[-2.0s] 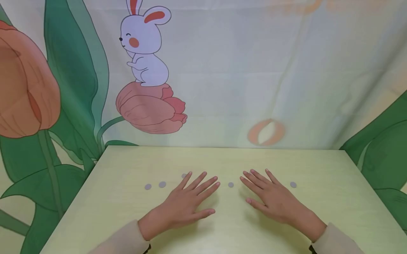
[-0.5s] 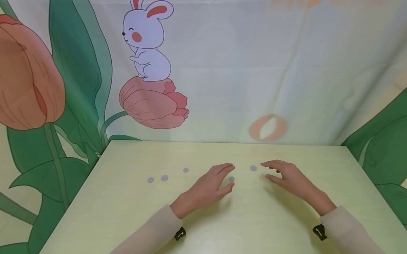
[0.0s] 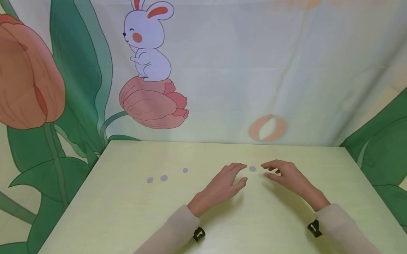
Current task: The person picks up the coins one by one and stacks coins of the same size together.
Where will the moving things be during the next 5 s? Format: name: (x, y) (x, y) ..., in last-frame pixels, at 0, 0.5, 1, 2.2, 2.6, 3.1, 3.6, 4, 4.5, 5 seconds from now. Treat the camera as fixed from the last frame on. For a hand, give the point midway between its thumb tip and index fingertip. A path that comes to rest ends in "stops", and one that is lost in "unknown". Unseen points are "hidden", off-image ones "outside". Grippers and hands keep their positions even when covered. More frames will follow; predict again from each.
large silver coin: (252, 169) (252, 169) (252, 169) (252, 168) (252, 169) (252, 169) (253, 170) (252, 172) (252, 174) (251, 179)
right hand: (252, 166) (252, 165) (248, 164) (246, 164) (245, 164) (245, 164) (245, 165) (244, 166) (244, 168) (244, 173)

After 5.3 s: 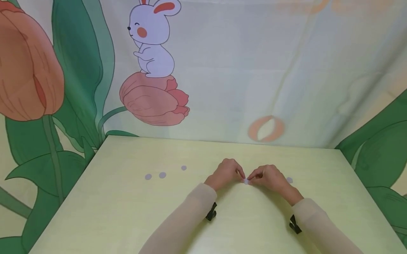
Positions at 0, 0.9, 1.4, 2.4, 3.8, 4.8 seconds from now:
large silver coin: (246, 181) (234, 187) (227, 187) (212, 188) stops
left hand: (235, 173) (224, 179) (218, 179) (204, 181) (175, 166) (162, 171)
right hand: (240, 175) (228, 180) (221, 180) (207, 181) stops

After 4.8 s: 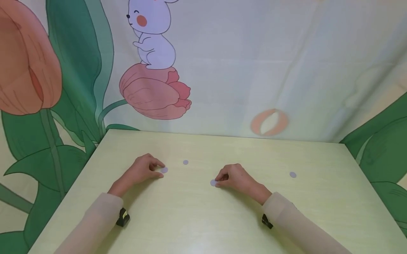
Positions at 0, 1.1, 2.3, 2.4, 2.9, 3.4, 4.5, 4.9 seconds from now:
large silver coin: (164, 170) (166, 172) (199, 171) (202, 172) (208, 179) (211, 182) stops
left hand: (164, 166) (166, 168) (195, 167) (196, 168) (202, 174) (206, 177) stops

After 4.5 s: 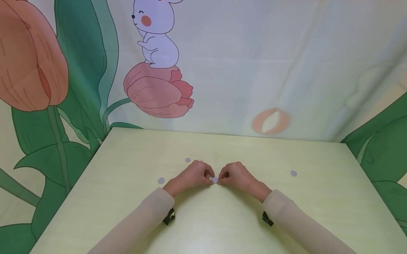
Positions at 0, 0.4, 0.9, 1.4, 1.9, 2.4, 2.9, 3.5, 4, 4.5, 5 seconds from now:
large silver coin: (294, 173) (294, 173) (294, 173) (294, 173) (294, 173) (294, 174) (294, 174) (292, 174) (289, 175) (286, 177) (288, 174)
right hand: (213, 176) (213, 176) (235, 166) (268, 165) (274, 167) (278, 169) (279, 169) (277, 170) (275, 172) (272, 172) (271, 171)

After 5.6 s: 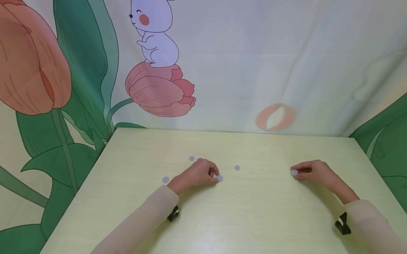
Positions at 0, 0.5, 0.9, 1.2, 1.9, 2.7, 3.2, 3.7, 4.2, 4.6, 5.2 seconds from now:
large silver coin: (165, 180) (165, 180) (165, 180) (165, 180) (165, 180) (165, 180) (165, 180) (165, 180) (166, 179) (166, 180) (203, 166)
large silver coin: (294, 173) (281, 174) (257, 178) (242, 179) (234, 179) stops
left hand: (212, 173) (212, 173) (212, 173) (212, 173) (212, 173) (212, 173) (193, 156) (162, 172) (167, 176) (167, 176) (201, 163)
right hand: (278, 167) (268, 168) (247, 173) (234, 174) (227, 175) (228, 175) stops

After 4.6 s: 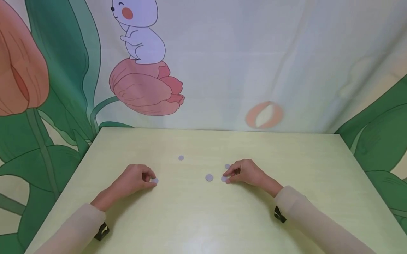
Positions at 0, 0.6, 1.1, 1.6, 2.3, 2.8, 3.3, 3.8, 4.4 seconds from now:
large silver coin: (155, 181) (193, 165) (215, 171) (222, 176) (224, 179) stops
left hand: (156, 176) (190, 162) (209, 166) (216, 172) (217, 173) (218, 176) (216, 175) (214, 174) (217, 177)
right hand: (220, 174) (220, 173) (220, 173) (220, 173) (222, 172) (225, 162) stops

